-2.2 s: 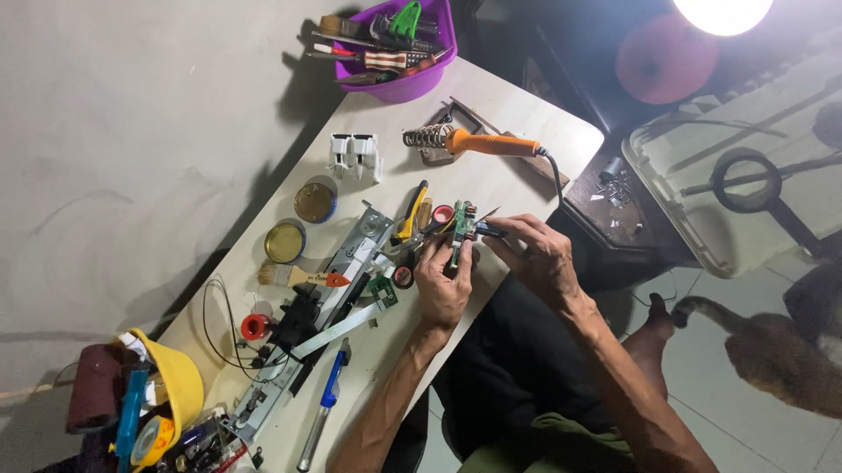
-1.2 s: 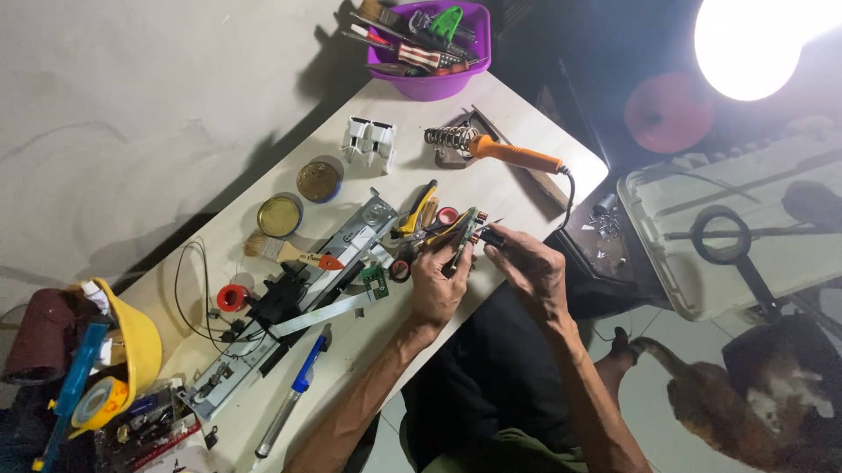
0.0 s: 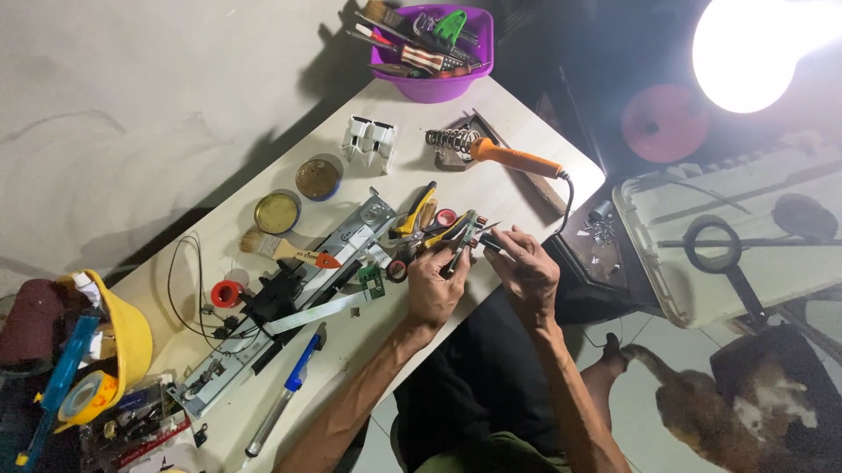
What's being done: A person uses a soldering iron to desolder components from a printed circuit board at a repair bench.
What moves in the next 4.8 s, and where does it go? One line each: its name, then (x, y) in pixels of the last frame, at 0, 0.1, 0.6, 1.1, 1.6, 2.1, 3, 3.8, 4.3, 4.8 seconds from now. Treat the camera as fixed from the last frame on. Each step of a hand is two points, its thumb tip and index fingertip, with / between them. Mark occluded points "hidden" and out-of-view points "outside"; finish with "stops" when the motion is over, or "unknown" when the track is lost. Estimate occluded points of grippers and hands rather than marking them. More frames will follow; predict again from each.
black cylindrical capacitor: (491, 242) (490, 241) (491, 239) (490, 239) (488, 238) (489, 239) (489, 241) (498, 244) (495, 251) (487, 260)
left hand: (468, 250)/(470, 241) (469, 249)/(470, 240) (470, 247)/(470, 239) (468, 246)/(470, 235) (470, 248)/(470, 238) (470, 247)/(470, 239) (467, 251)/(471, 245) (457, 244)/(450, 237) (460, 253)/(474, 236) (468, 261)/(476, 248)
right hand: (485, 251)/(493, 231) (486, 251)/(494, 231) (485, 247)/(494, 234) (488, 248)/(495, 237) (487, 246)/(495, 232) (484, 246)/(493, 234) (485, 247)/(490, 235) (490, 255)/(501, 231) (486, 261)/(492, 241) (487, 273)/(487, 252)

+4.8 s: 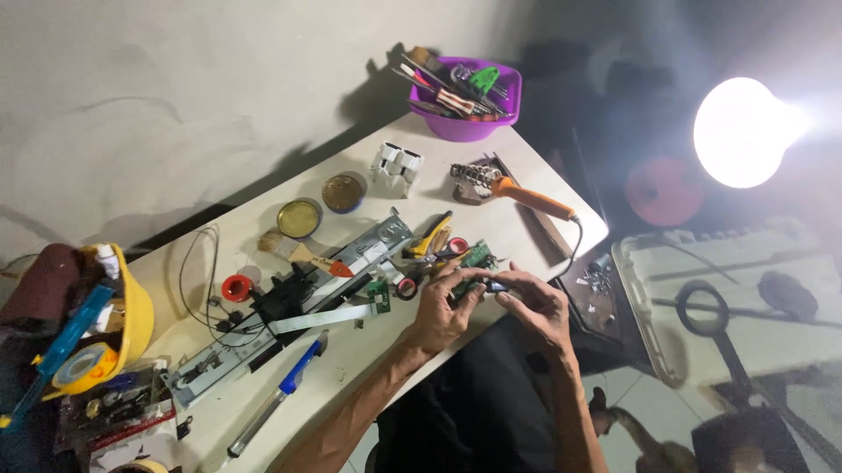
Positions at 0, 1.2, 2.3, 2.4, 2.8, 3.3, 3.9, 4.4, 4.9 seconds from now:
black cylindrical capacitor: (497, 286) (499, 286) (503, 281) (503, 282) (501, 281) (511, 274) (508, 270) stops
left hand: (482, 283)/(491, 272) (483, 282)/(479, 283) (489, 274)/(485, 276) (489, 274)/(485, 276) (484, 276)/(482, 277) (486, 265)/(475, 237) (486, 272)/(476, 244) stops
right hand: (496, 298)/(498, 279) (495, 297)/(496, 281) (501, 293)/(502, 274) (500, 292)/(501, 274) (499, 290)/(503, 274) (504, 281)/(511, 264) (502, 275)/(508, 262) stops

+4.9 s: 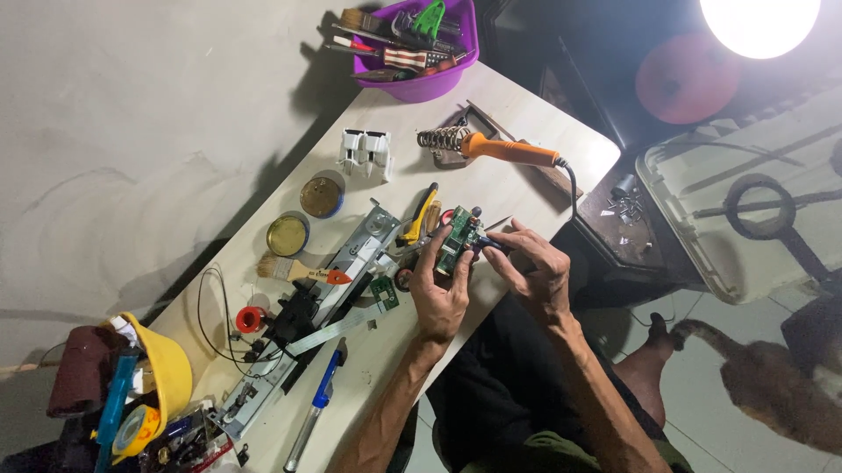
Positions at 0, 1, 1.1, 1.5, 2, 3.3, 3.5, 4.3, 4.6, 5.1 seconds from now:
left hand: (470, 249)/(451, 223) (471, 251)/(456, 225) (471, 251)/(456, 225) (470, 251)/(455, 224) (470, 250)/(449, 225) (469, 254)/(475, 249) (468, 254)/(476, 250) (467, 250)/(443, 218) (472, 252)/(452, 226) (474, 252)/(451, 232)

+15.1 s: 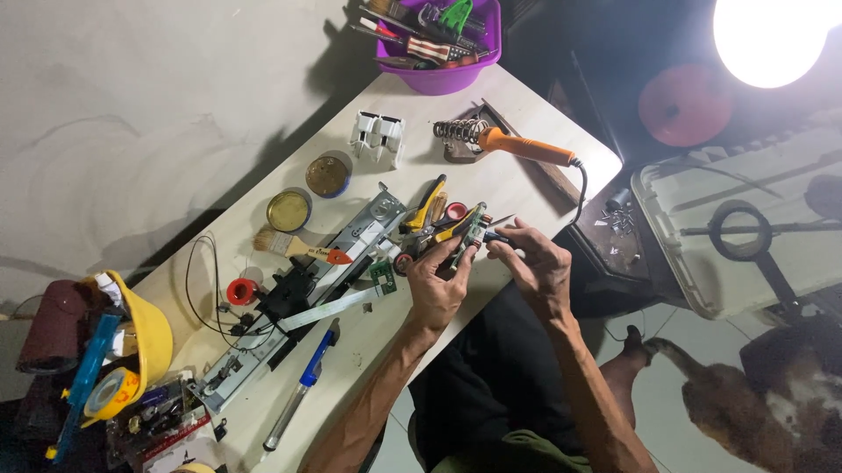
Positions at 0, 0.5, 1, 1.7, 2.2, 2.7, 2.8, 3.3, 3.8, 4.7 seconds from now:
small green circuit board: (467, 234) (468, 235) (468, 234) (466, 234) (467, 235) (468, 233) (469, 234) (483, 241) (488, 242) (503, 250)
left hand: (479, 244)/(470, 234) (479, 245)/(468, 234) (479, 245)/(469, 235) (478, 245)/(468, 235) (476, 245)/(467, 234) (475, 245)/(468, 235) (477, 245)/(470, 234) (486, 247)/(487, 237) (481, 255)/(493, 240) (493, 261)/(508, 253)
right hand: (491, 245)/(495, 232) (492, 246)/(496, 232) (492, 245)/(496, 232) (490, 244)/(494, 231) (490, 243)/(495, 229) (492, 248)/(498, 233) (492, 249)/(498, 233) (494, 250)/(501, 235) (493, 256)/(503, 243) (500, 260)/(513, 254)

